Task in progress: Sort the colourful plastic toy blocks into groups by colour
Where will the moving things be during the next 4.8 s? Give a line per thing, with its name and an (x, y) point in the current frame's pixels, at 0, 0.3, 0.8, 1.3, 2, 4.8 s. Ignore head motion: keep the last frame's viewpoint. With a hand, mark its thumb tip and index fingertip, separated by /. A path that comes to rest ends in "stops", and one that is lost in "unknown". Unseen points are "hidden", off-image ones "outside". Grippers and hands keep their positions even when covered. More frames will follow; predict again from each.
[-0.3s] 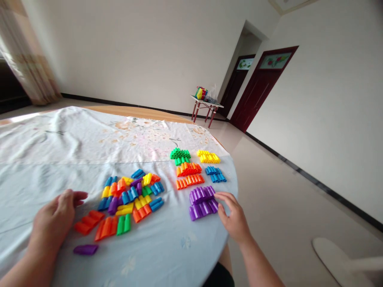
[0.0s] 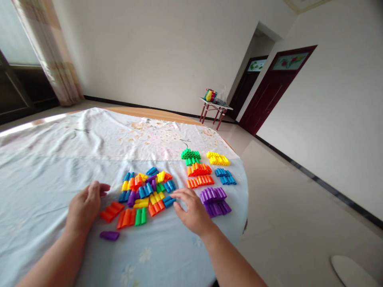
bunch of orange plastic blocks: (156, 208) (156, 208) (156, 214) (155, 214) (156, 216) (191, 184)
right hand: (178, 203)/(171, 197) (154, 215)/(149, 208) (152, 224)/(152, 211) (148, 226)/(152, 214) (152, 230)/(154, 228) (191, 187)/(187, 181)

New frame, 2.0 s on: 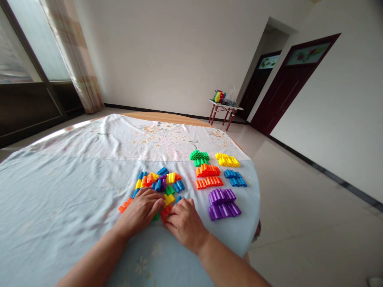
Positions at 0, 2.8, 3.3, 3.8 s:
bunch of orange plastic blocks: (167, 214) (200, 184) hidden hidden
left hand: (163, 204)/(166, 209) (119, 179)/(129, 186) (117, 179)/(127, 188) unknown
right hand: (164, 226)/(165, 224) (200, 187)/(195, 181) (203, 183)/(199, 181) (178, 197)/(175, 192)

